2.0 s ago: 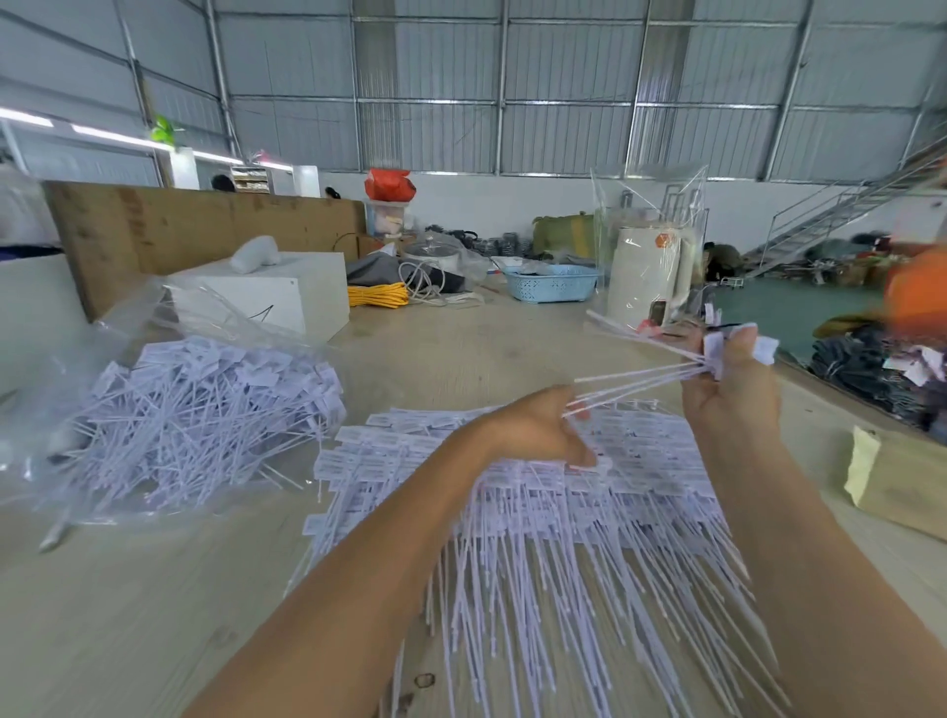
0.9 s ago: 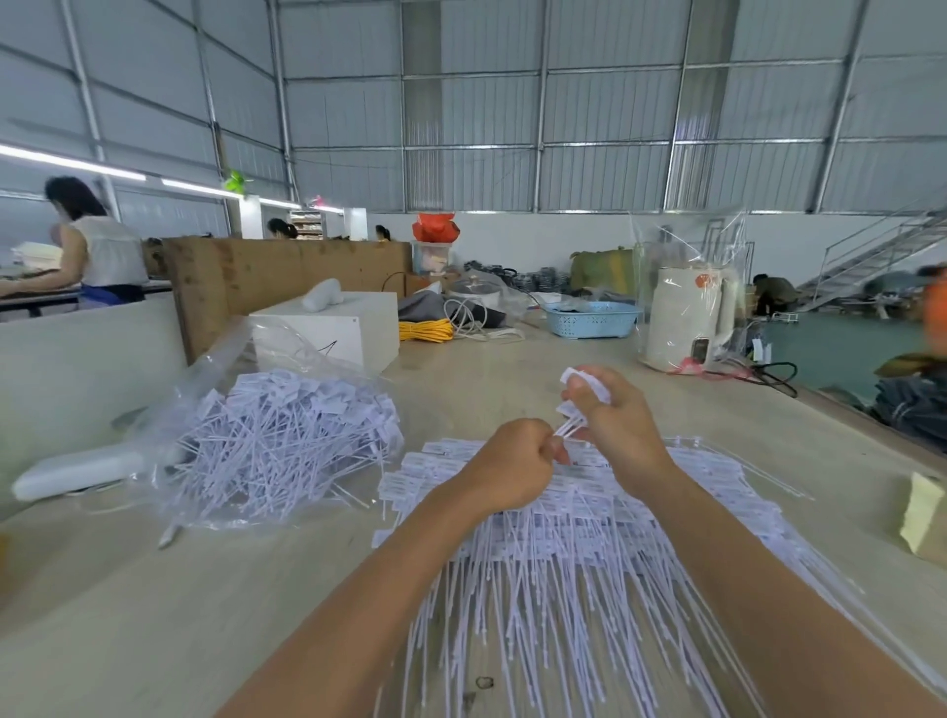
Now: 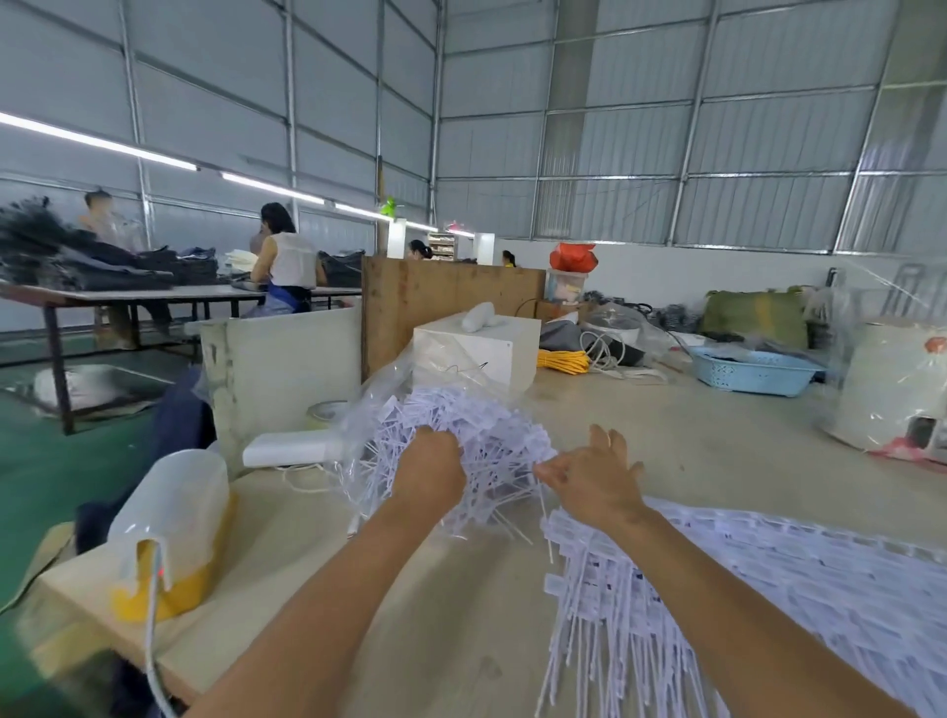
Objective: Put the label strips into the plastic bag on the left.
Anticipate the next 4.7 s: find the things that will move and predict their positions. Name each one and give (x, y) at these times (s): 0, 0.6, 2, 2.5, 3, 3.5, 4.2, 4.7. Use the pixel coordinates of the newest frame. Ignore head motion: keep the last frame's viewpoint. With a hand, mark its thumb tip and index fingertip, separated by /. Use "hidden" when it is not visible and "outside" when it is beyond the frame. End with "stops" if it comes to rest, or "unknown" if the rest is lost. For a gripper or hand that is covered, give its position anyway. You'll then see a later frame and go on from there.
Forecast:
bunch of white label ties: hidden hidden (891, 569) (881, 569) (879, 568) outside (873, 564) (873, 564)
left hand: (445, 447)/(445, 454) (478, 446)/(474, 426) (865, 552)/(854, 551) (839, 532)/(828, 570) (837, 534)/(815, 571) (816, 509)/(832, 550) (813, 538)/(804, 568) (828, 524)/(794, 559)
right hand: (541, 464)/(539, 476) (554, 472)/(570, 481) (890, 578)/(896, 582) (863, 568)/(876, 582) (850, 567)/(850, 569) outside (844, 555)/(837, 550) (842, 559)/(861, 582)

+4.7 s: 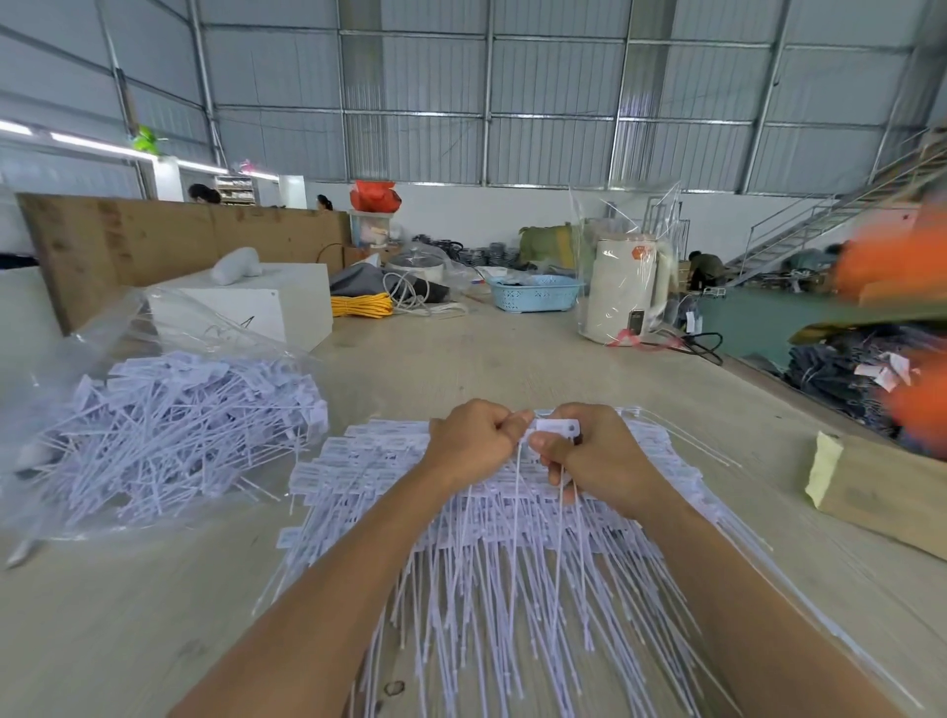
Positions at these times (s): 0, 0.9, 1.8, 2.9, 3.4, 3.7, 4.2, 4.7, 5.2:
bunch of white label ties: (553, 431) (652, 371) (557, 392) (135, 369) hidden hidden hidden hidden hidden
bunch of white label ties: hidden hidden hidden hidden hidden (508, 476) (510, 466) (566, 433) (557, 439)
left hand: (529, 407)/(499, 444) (507, 402)/(479, 446) (496, 416)/(508, 431) (156, 410)/(150, 391) (343, 400)/(341, 379) (529, 511)/(508, 484) (498, 464)/(486, 447) (543, 414)/(527, 432) (541, 427)/(524, 452)
right hand: (536, 434)/(545, 448) (627, 356)/(629, 365) (544, 376)/(538, 383) (312, 515)/(294, 502) (389, 442)/(374, 436) (548, 455)/(539, 462) (565, 461)/(554, 470) (542, 424)/(551, 456) (546, 435)/(548, 455)

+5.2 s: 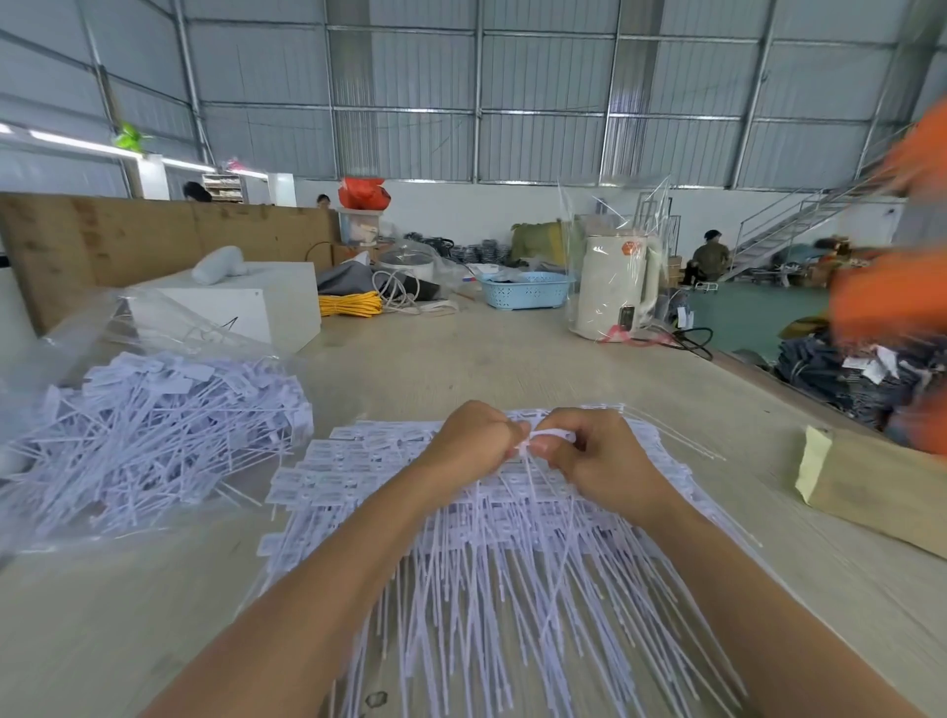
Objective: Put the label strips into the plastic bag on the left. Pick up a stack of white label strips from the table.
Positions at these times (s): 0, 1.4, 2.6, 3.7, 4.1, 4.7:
bunch of white label ties: (545, 438) (543, 436) (651, 391) (352, 405) (152, 397) hidden
left hand: (528, 427)/(510, 453) (517, 420)/(490, 455) (502, 427)/(475, 434) (318, 453)/(324, 477) (163, 444)/(179, 426) (256, 403)/(261, 387)
right hand: (533, 434)/(535, 455) (529, 422)/(516, 433) (623, 376)/(630, 410) (347, 386)/(348, 392) (312, 437)/(306, 440) (364, 418)/(372, 401)

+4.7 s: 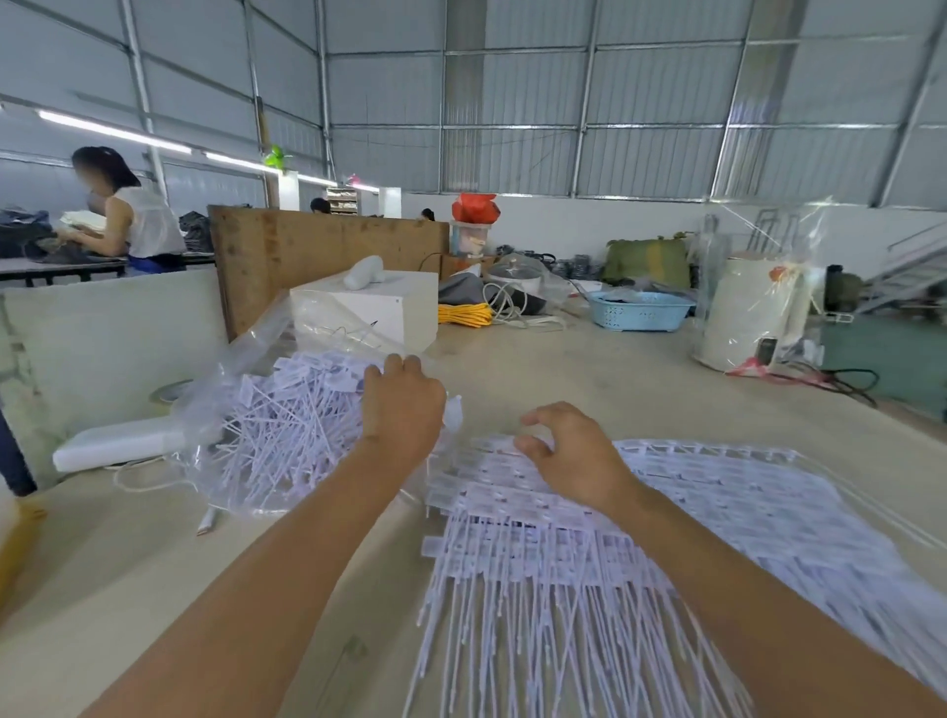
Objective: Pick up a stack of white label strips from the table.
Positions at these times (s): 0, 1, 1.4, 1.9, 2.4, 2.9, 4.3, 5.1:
bunch of white label ties: hidden (659, 491) (688, 496) (701, 480) (692, 484) (691, 470) (699, 469) (726, 449)
left hand: (417, 407)/(419, 391) (655, 503)/(644, 489) (674, 492)/(670, 483) (699, 482)/(664, 511) (688, 497)/(685, 423) (628, 479)/(672, 432) (683, 468)/(676, 400) (705, 498)/(712, 520)
right hand: (516, 433)/(519, 417) (729, 451)/(710, 461) (673, 494)/(673, 508) (697, 488)/(698, 490) (691, 464)/(703, 481) (690, 464)/(689, 469) (692, 459)/(692, 470) (743, 425)/(731, 442)

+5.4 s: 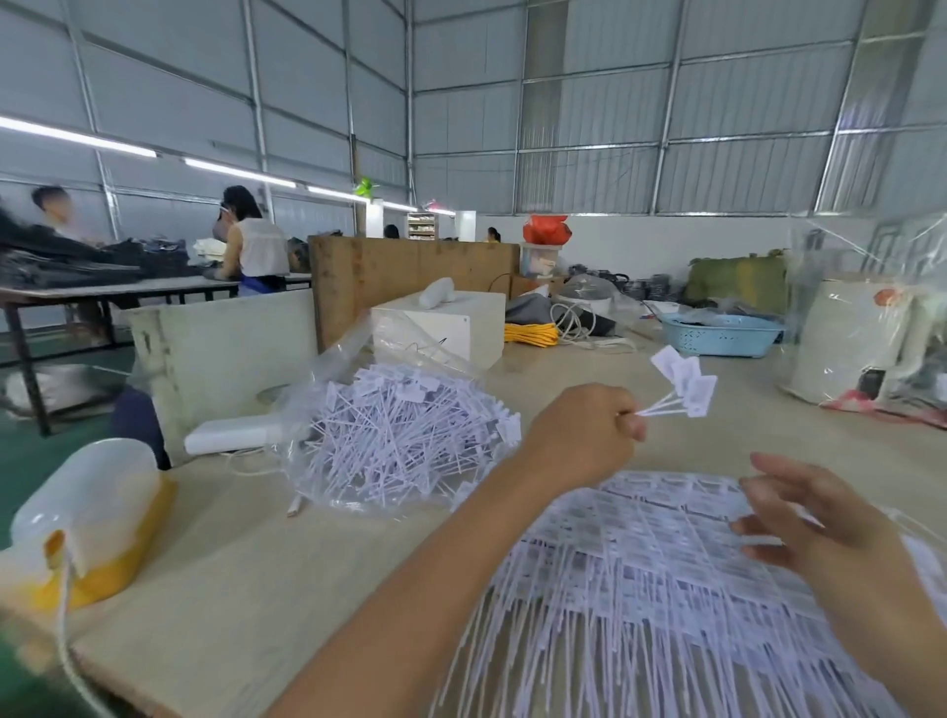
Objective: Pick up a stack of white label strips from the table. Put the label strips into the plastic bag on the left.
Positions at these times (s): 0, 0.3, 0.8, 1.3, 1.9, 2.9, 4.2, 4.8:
bunch of white label ties: (678, 388) (523, 417) (411, 400) hidden hidden hidden hidden hidden
long strip of joined white label ties: hidden hidden hidden hidden (708, 493) (661, 392) (639, 344) (631, 525)
left hand: (624, 410)/(634, 437) (482, 431)/(501, 444) (408, 419)/(415, 379) (511, 428)/(479, 358) (637, 476)/(609, 491) (647, 393)/(634, 417) (692, 306)/(671, 338) (659, 518)/(623, 522)
right hand: (747, 486)/(743, 461) (545, 505)/(539, 480) (466, 512)/(459, 498) (525, 513)/(520, 492) (811, 542)/(825, 541) outside (870, 570)/(877, 554) (924, 531)/(911, 543)

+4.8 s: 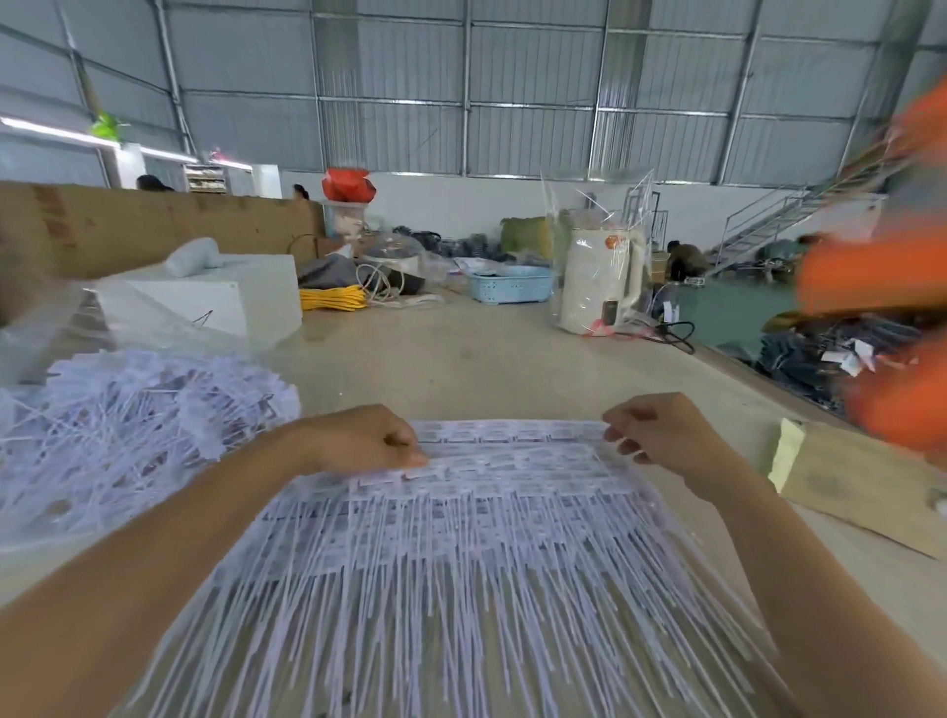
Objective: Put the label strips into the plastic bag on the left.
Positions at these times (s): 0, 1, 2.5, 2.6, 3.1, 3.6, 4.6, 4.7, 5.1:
long strip of joined white label ties: (400, 472) (416, 479) (381, 489) (379, 489) (375, 494) (367, 489) (346, 488) (347, 489) (401, 462)
bunch of white label ties: hidden (579, 436) (568, 425) (569, 419) (560, 430) (632, 408) (538, 443) (536, 439) (606, 406)
left hand: (425, 459)/(391, 471) (551, 428)/(526, 467) (534, 439)/(527, 437) (531, 429)/(517, 465) (529, 425)/(512, 450) (528, 428)/(522, 458) (495, 446)/(481, 467) (491, 446)/(479, 459) (498, 418)/(482, 429)
right hand: (611, 419)/(606, 431) (552, 440)/(554, 452) (543, 430)/(545, 436) (545, 425)/(544, 426) (539, 436)/(542, 443) (610, 383)/(609, 387) (513, 448)/(510, 451) (515, 445)/(517, 442) (580, 400)/(583, 401)

